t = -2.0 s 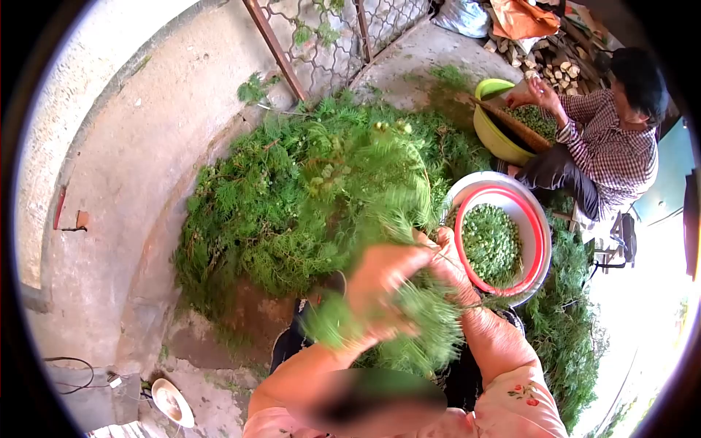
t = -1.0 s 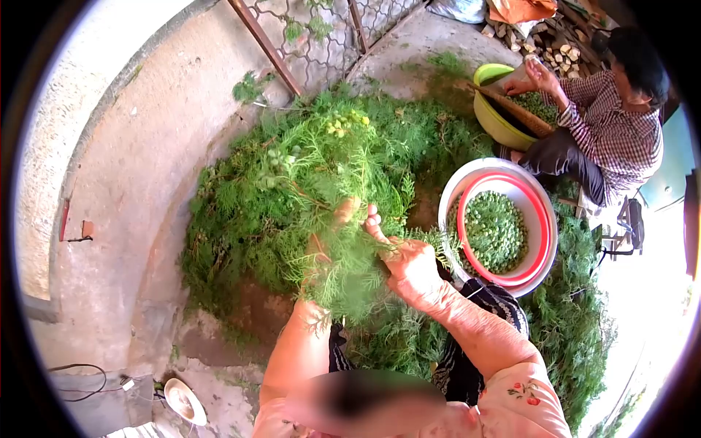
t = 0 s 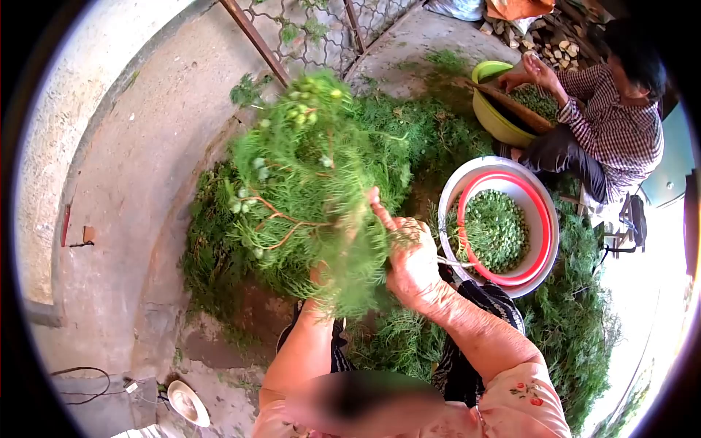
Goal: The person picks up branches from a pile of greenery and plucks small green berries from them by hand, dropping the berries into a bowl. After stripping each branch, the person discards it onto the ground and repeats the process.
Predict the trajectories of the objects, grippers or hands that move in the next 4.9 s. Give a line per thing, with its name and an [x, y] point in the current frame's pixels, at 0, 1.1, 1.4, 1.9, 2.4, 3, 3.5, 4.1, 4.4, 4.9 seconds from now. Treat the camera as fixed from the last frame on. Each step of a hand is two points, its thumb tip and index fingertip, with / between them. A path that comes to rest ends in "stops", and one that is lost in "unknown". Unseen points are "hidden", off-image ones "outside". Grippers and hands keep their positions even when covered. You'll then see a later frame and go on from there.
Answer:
leafy cypress branch with green berries: [315, 192] [394, 195] [399, 206] [399, 213] [404, 210] [399, 204] [376, 200] [368, 207] [362, 210] [367, 210]
left hand: [351, 206]/[366, 193] [393, 229]/[395, 230] [384, 225]/[391, 220] [388, 215]/[394, 214] [401, 236]/[388, 213] [363, 211]/[372, 216] [312, 184]/[337, 198] [308, 190]/[326, 191] [275, 197]/[292, 201] [309, 188]/[334, 202]
right hand: [388, 257]/[378, 207] [418, 210]/[413, 203] [410, 215]/[399, 210] [409, 209]/[409, 196] [422, 206]/[420, 194] [434, 212]/[414, 205] [388, 248]/[401, 225] [393, 251]/[387, 235] [410, 245]/[399, 237] [411, 254]/[411, 257]

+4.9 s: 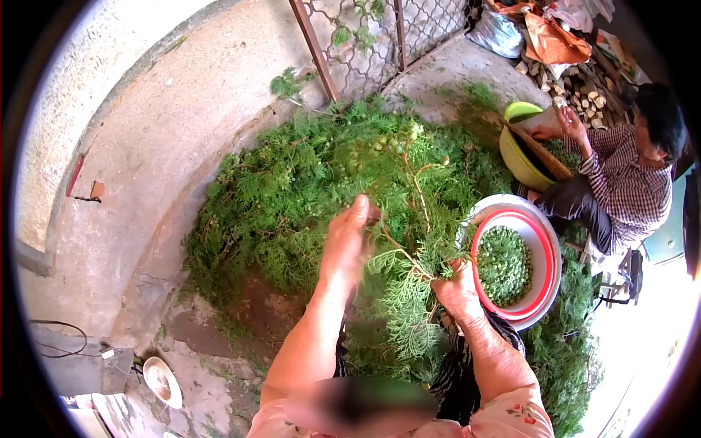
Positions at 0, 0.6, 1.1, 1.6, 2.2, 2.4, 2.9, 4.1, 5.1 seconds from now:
leafy cypress branch with green berries: [407, 228] [421, 226] [410, 227] [414, 241] [437, 235] [448, 236] [472, 235] [383, 345] [408, 341]
left hand: [362, 196]/[379, 213] [378, 211]/[389, 213] [346, 194]/[351, 199] [317, 195]/[319, 196] [535, 223]/[529, 229] [545, 232]/[544, 236] [472, 257]/[473, 245] [381, 343]/[381, 337] [416, 349]/[416, 346]
right hand: [437, 275]/[436, 278] [455, 273]/[455, 268] [424, 259]/[444, 235] [422, 269]/[428, 258] [438, 264]/[434, 251] [450, 266]/[445, 255] [465, 284]/[480, 264] [428, 370]/[440, 349] [426, 350]/[430, 340]

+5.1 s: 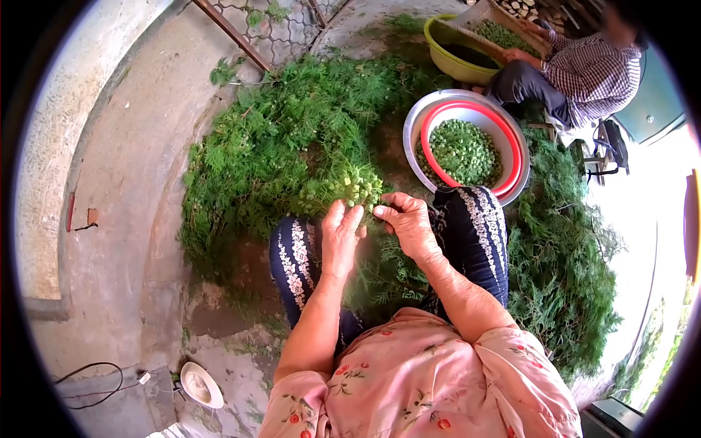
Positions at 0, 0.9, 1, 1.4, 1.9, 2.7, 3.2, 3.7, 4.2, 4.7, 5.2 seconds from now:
right hand: [376, 209]/[377, 200] [364, 214]/[368, 204] [365, 210]/[370, 203] [388, 189]/[382, 192] [368, 211]/[365, 206] [372, 207]/[366, 204] [363, 216]/[365, 215] [373, 220]/[366, 218] [376, 223]/[378, 225] [485, 136]/[475, 133] [455, 136]/[446, 139]

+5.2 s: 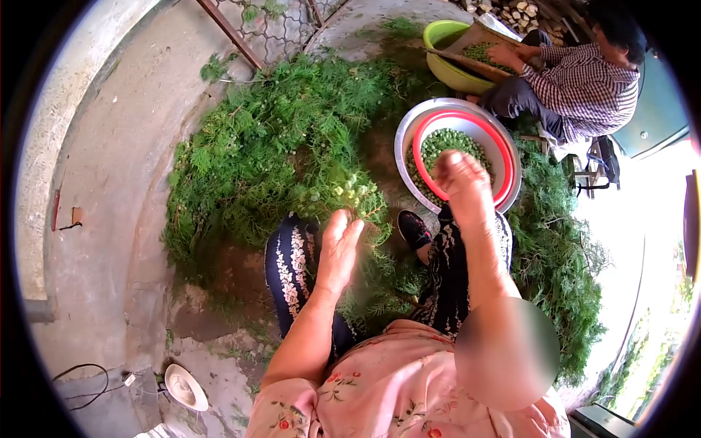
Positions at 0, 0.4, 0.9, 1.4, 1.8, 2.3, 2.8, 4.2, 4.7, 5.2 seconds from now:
left hand: [359, 221]/[361, 213] [361, 221]/[364, 217] [354, 218]/[359, 214] [359, 222]/[360, 214] [353, 218]/[354, 211] [344, 216]/[345, 212] [345, 216]/[348, 212] [356, 218]/[359, 215] [349, 217]/[354, 212] [346, 219]/[351, 213]
right hand: [454, 155]/[445, 157] [361, 217]/[366, 209] [381, 205]/[376, 197] [370, 214]/[369, 209] [376, 208]/[374, 202] [386, 204]/[386, 200] [365, 216]/[364, 205] [372, 206]/[372, 211] [362, 218]/[360, 215] [418, 187]/[414, 186]

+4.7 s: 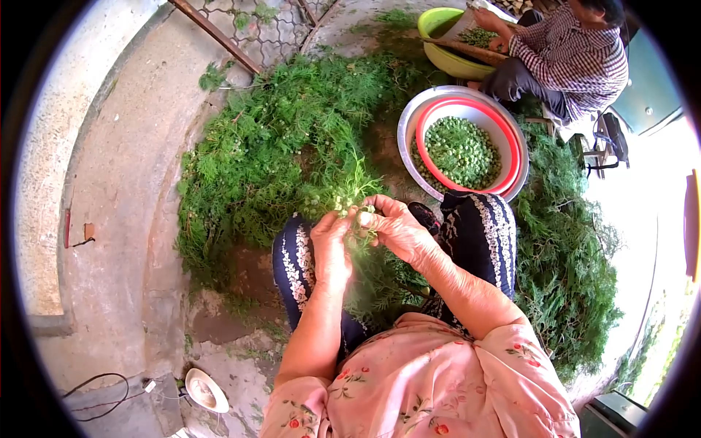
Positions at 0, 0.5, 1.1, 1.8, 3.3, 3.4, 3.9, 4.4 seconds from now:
left hand: [349, 212]/[354, 207] [347, 214]/[352, 208] [360, 215]/[362, 207] [362, 219]/[365, 211] [363, 226]/[370, 223] [360, 226]/[367, 223] [362, 218]/[356, 204] [375, 226]/[370, 216]
right hand: [361, 212]/[360, 209] [418, 177]/[414, 177] [472, 145]/[461, 139] [381, 200]/[375, 206] [369, 220]/[363, 216] [368, 218]/[361, 215] [402, 186]/[398, 186] [373, 210]/[371, 199]

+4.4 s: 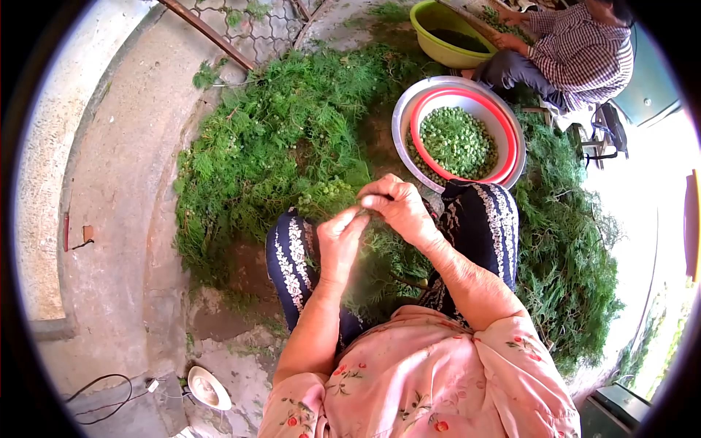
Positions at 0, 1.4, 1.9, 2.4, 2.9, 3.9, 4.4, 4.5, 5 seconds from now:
leafy cypress branch with green berries: [340, 208] [345, 197] [341, 190] [322, 192] [323, 197] [328, 193] stops
left hand: [367, 217]/[362, 207] [337, 201]/[340, 187] [307, 200]/[307, 187] [295, 196]/[300, 182] [323, 204]/[315, 192] [352, 206]/[345, 192] [349, 206]/[342, 193] [353, 206]/[346, 195] [355, 211]/[343, 189]
right hand: [365, 201]/[363, 190] [366, 254]/[367, 228] [362, 223]/[361, 215] [367, 231]/[362, 213] [361, 243]/[358, 217] [353, 202]/[356, 189] [357, 199]/[354, 194] [356, 199]/[354, 194] [364, 192]/[360, 206]

